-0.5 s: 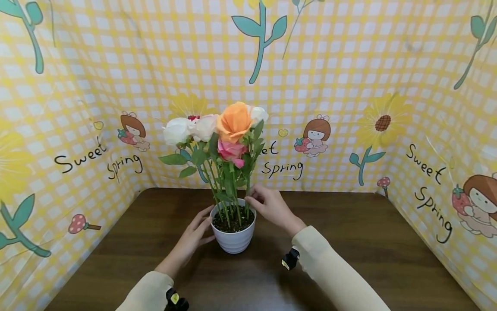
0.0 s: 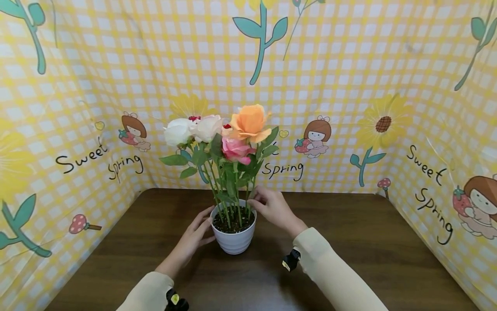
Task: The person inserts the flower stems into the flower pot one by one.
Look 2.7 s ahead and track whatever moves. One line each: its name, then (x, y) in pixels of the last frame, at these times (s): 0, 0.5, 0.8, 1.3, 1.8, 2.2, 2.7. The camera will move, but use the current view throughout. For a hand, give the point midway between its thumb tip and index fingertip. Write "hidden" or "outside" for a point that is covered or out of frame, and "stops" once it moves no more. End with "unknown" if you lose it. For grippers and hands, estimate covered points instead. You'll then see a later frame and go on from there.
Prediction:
orange rose: (252, 139) (261, 146) (267, 146) (246, 143) stops

